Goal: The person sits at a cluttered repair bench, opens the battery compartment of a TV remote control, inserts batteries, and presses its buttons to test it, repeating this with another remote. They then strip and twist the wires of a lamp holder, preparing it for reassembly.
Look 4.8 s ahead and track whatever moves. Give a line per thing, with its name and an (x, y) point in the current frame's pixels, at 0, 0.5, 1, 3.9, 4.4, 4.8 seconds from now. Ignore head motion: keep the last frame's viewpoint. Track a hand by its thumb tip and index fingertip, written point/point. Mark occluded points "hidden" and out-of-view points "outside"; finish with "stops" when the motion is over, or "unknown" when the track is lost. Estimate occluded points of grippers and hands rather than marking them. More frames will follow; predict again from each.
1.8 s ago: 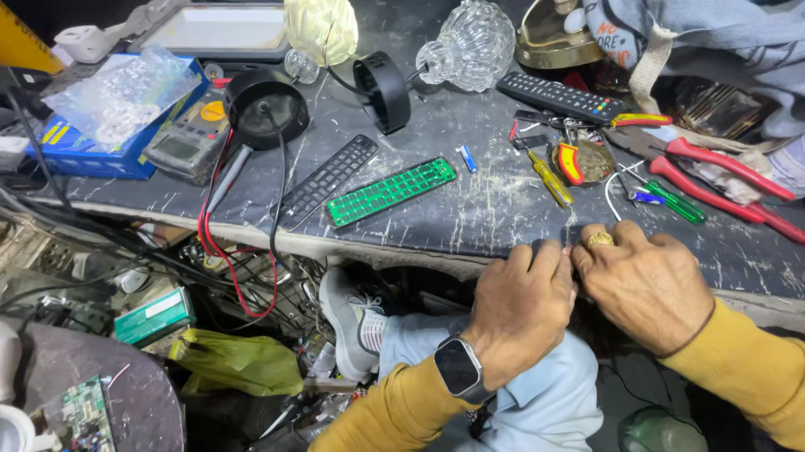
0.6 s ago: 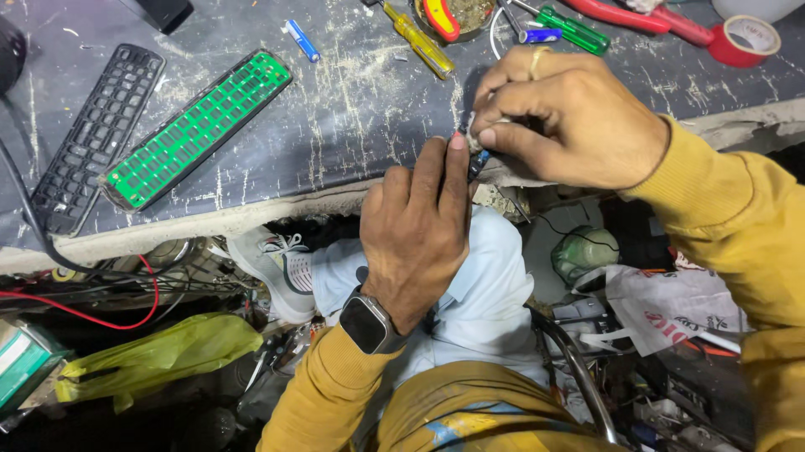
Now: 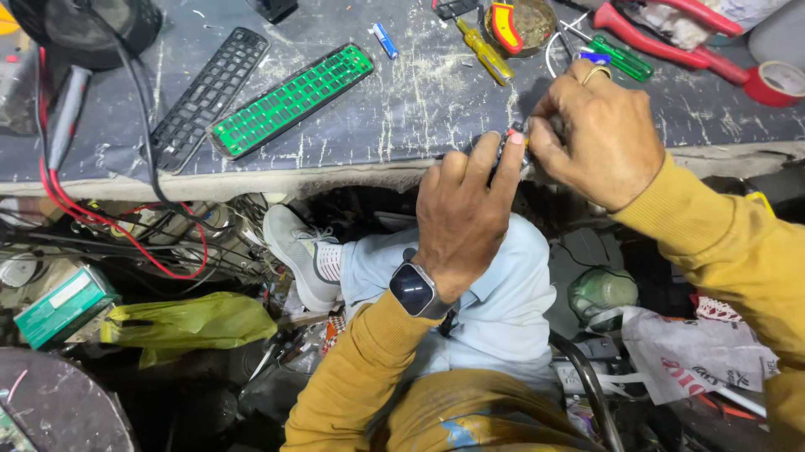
black rubber keypad with coloured buttons: (522, 163) (435, 248) (369, 305) (368, 291) (357, 263) (401, 261)
crumpled white cleaning wad: (583, 88) (623, 52) (656, 120) (642, 41) stops
left hand: (502, 177)/(520, 130) (431, 265)/(427, 217) (373, 297)/(383, 296) (379, 274)/(388, 283) (372, 245)/(380, 249) (394, 216)/(412, 238)
right hand: (534, 124)/(550, 117) (663, 58)/(637, 37) (726, 10)/(704, 18) unknown

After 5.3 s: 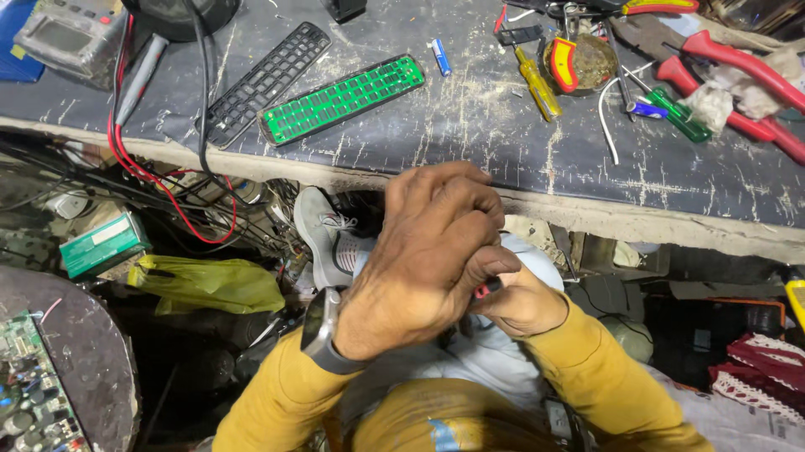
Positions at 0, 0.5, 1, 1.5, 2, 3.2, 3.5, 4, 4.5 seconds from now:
black rubber keypad with coloured buttons: (485, 289) (421, 343) (493, 312) (500, 291) (501, 267) (447, 303) (445, 302) (435, 302) (433, 304)
black remote body with green circuit board: (341, 99) (350, 98) (404, 299) (460, 330) (457, 318) (439, 307) (439, 308) (433, 309) (430, 304)
left hand: (500, 250)/(485, 229) (381, 119)/(341, 60) (431, 307)/(400, 279) (467, 331)/(459, 305) (464, 317)/(459, 293) (409, 290)/(458, 283) (414, 291)/(459, 287) (420, 291)/(451, 290) (400, 288)/(444, 278)
right hand: (468, 300)/(442, 268) (426, 345)/(413, 335) (500, 293)/(486, 300) (498, 290)/(498, 275) (496, 270)/(503, 262) (446, 302)/(461, 280) (445, 304)/(454, 282) (434, 323)/(441, 293) (431, 366)/(456, 317)

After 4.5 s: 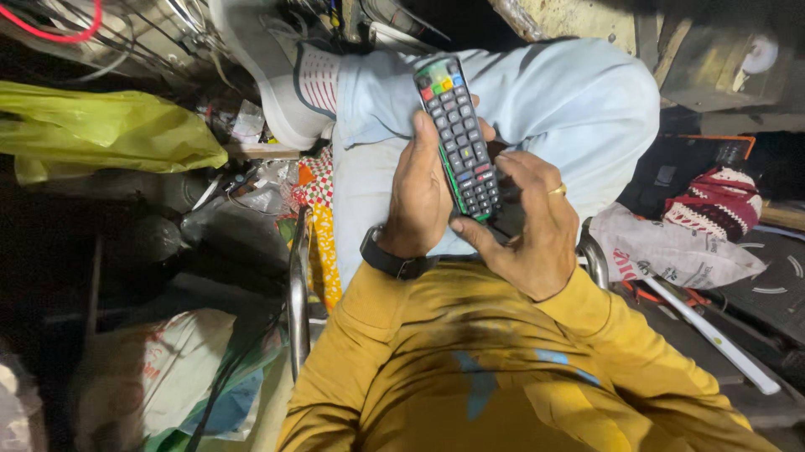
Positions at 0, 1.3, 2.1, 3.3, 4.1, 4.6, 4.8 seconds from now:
black rubber keypad with coloured buttons: (458, 141) (440, 136) (363, 129) (370, 135) (396, 143) (399, 132) (402, 122)
black remote body with green circuit board: (455, 141) (440, 136) (364, 131) (370, 135) (396, 143) (394, 132) (397, 123)
left hand: (413, 117)/(471, 102) (404, 119)/(452, 102) (371, 148)/(366, 133) (377, 149)/(371, 136) (395, 156)/(392, 137) (414, 161)/(379, 126) (399, 154)/(383, 119)
right hand: (455, 221)/(503, 156) (469, 166)/(453, 149) (392, 147)/(382, 134) (394, 146)/(385, 140) (401, 120)/(387, 116) (408, 130)/(393, 109) (416, 124)/(395, 105)

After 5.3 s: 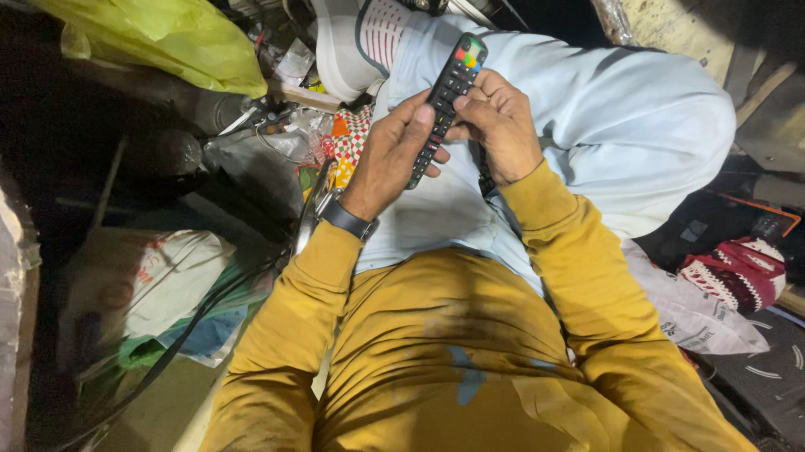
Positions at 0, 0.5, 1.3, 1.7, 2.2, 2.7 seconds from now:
left hand: (427, 113)/(440, 93) (430, 123)/(441, 96) (414, 116)/(436, 103) (437, 144)/(439, 92) (437, 146)/(441, 95) (427, 146)/(438, 102)
right hand: (463, 99)/(452, 86) (468, 84)/(452, 91) (465, 99)/(456, 85) (449, 118)/(456, 84) (447, 122)/(461, 81) (441, 123)/(459, 85)

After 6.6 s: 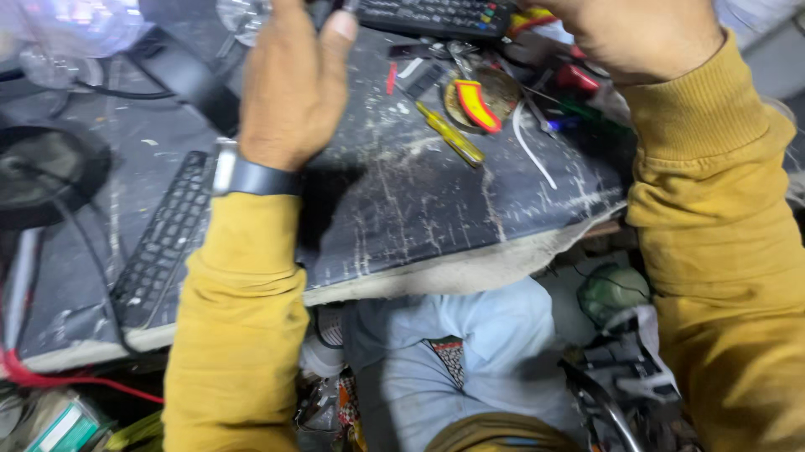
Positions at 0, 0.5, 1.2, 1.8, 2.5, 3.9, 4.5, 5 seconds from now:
black remote body with green circuit board: (330, 10) outside (302, 3) outside (335, 95) (374, 27) outside outside
light blue and white battery: hidden hidden (459, 34) (436, 84) (414, 131) hidden hidden hidden
dark blue battery: (560, 124) (557, 118) (367, 54) (335, 89) (343, 187) (342, 93) (413, 115) (391, 114)
left hand: (348, 16)/outside outside outside outside (360, 48)/(378, 58) (365, 8)/(391, 33) (411, 18)/outside (360, 11)/outside

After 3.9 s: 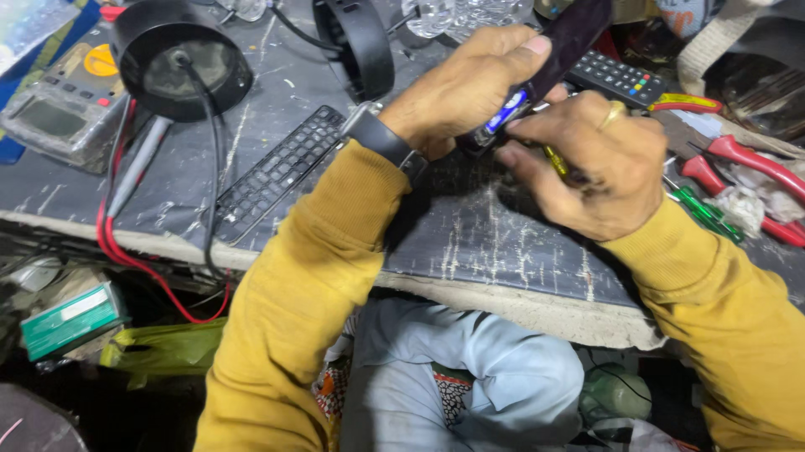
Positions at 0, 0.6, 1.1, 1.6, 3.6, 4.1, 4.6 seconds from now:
black rubber keypad with coloured buttons: hidden hidden outside (434, 151) (443, 181) stops
black remote body with green circuit board: (547, 65) (548, 36) (548, 6) (435, 154) (443, 184) stops
dark blue battery: (506, 113) (536, 154) (518, 146) (499, 137) stops
small white paper packet: hidden hidden hidden hidden hidden (548, 72) (648, 108)
left hand: (541, 45)/(548, 75) (574, 69)/outside (539, 47)/outside (445, 173)/(437, 110) unknown
right hand: (520, 150)/(534, 135) (535, 99)/(512, 110) (504, 146)/(532, 125) (538, 93)/(551, 86) (525, 121)/(528, 109) (612, 49)/(556, 54) (723, 32)/(685, 90)

